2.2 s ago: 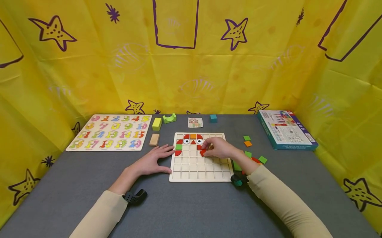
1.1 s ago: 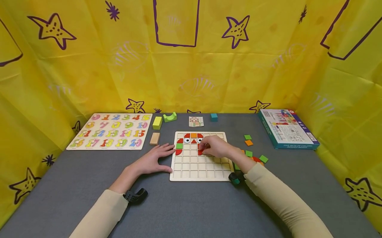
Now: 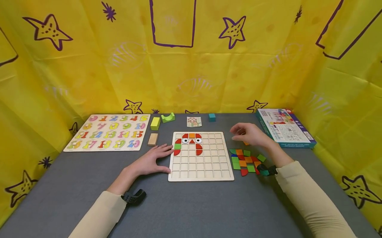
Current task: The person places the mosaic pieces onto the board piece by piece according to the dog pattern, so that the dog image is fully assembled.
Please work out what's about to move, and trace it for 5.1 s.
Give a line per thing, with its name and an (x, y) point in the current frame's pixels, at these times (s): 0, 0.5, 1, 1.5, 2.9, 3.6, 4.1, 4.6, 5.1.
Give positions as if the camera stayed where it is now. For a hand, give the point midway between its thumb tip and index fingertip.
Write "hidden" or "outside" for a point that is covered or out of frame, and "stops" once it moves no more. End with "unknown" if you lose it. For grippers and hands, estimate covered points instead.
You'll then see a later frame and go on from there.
red quarter-circle mosaic tile: (241, 157) (241, 157) (241, 157) (240, 157) (215, 149) (193, 146) (186, 146) stops
right hand: (230, 136) (243, 140) (243, 155) (239, 159) (212, 148) (190, 145) (182, 144) stops

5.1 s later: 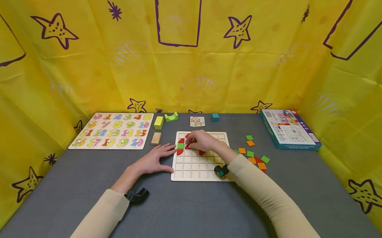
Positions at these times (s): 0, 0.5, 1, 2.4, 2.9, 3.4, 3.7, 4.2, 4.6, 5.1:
red quarter-circle mosaic tile: (258, 160) (258, 160) (258, 160) (258, 160) (258, 160) (257, 159) (256, 154) (237, 148) (223, 148) (211, 147)
right hand: (185, 147) (198, 142) (222, 141) (246, 154) (253, 157) (254, 161) (253, 156) (232, 152) (218, 151) (206, 151)

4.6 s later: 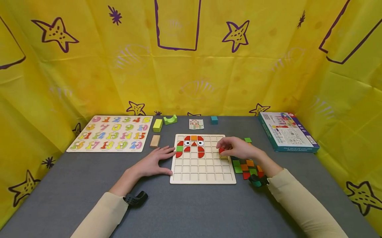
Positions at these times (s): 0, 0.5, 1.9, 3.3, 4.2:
red quarter-circle mosaic tile: (222, 150) (209, 149) (187, 154) stops
right hand: (217, 153) (205, 153) (184, 155) (196, 150) (236, 151)

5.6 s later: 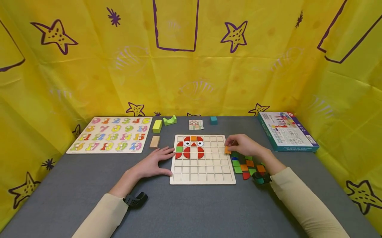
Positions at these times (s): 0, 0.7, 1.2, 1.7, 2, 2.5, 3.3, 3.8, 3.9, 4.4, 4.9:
orange square mosaic tile: (227, 150) (198, 153) (194, 155) stops
green square mosaic tile: (248, 157) (248, 157) (248, 157) (248, 157) (248, 157) (248, 157) (248, 157) (248, 156) (248, 155) (228, 152) (207, 155)
right hand: (225, 149) (194, 152) (190, 154) (190, 154) (197, 149) (221, 144) (245, 156) (245, 156) (245, 154) (226, 150) (203, 155)

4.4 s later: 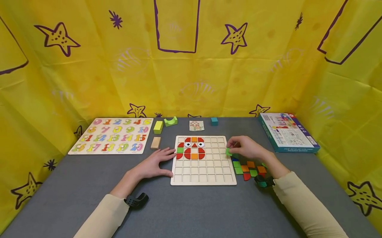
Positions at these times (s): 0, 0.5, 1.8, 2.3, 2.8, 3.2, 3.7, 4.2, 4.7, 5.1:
green square mosaic tile: (229, 153) (207, 156) (194, 162) stops
green square mosaic tile: (236, 164) (236, 164) (236, 164) (236, 164) (236, 164) (236, 165) (236, 165) (233, 160) (210, 161) (199, 163)
right hand: (226, 151) (204, 155) (199, 159) (221, 158) (236, 165) (234, 166) (233, 166) (230, 160) (207, 159) (196, 163)

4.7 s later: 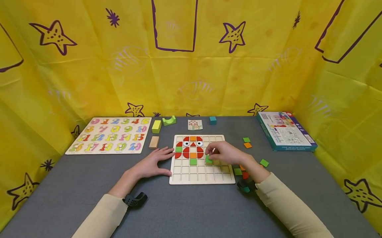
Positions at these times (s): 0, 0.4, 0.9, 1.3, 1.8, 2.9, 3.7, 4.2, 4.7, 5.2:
green square mosaic tile: (209, 160) (197, 162) (194, 167) (193, 169) (193, 169) (193, 169) (193, 169) (193, 169) (193, 169) hidden
green square mosaic tile: (238, 172) (238, 172) (238, 172) (238, 172) (238, 172) (238, 172) (238, 173) (224, 170) (201, 175) (193, 177)
right hand: (206, 159) (195, 162) (189, 167) (190, 170) (197, 168) (233, 170) (234, 173) (220, 170) (197, 174) (189, 177)

